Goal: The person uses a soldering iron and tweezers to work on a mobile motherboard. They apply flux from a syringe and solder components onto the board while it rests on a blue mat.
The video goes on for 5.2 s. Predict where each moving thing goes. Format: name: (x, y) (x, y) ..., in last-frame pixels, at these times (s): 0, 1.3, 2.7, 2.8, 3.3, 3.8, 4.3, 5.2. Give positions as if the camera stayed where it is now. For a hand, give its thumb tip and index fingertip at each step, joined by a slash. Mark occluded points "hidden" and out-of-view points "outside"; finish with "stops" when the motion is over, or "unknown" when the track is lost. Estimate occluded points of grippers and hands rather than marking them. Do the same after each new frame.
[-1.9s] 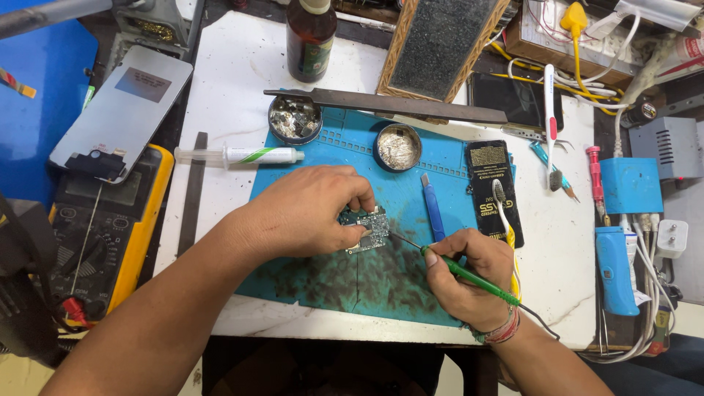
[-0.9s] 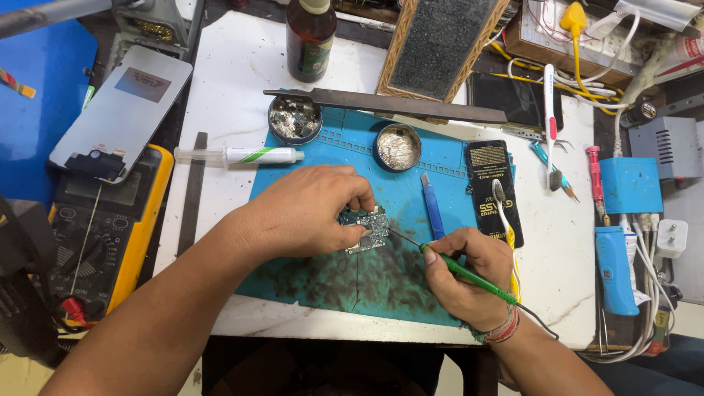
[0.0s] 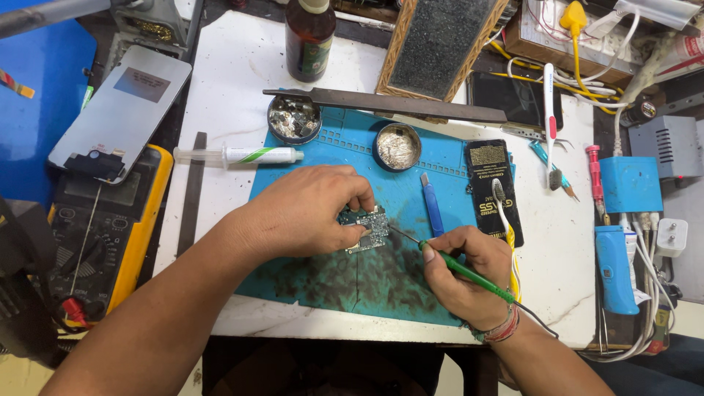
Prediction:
left hand: (359, 236)/(361, 213) (359, 237)/(365, 211) (357, 235)/(368, 210) (357, 235)/(368, 210) (359, 237)/(371, 211) (349, 257)/(372, 216) (352, 257)/(374, 213) (354, 259)/(377, 213)
right hand: (429, 248)/(435, 247) (426, 246)/(433, 245) (423, 243)/(431, 241) (423, 243)/(431, 241) (425, 241)/(432, 239) (431, 248)/(438, 249) (442, 256)/(448, 257) (434, 259)/(442, 259)

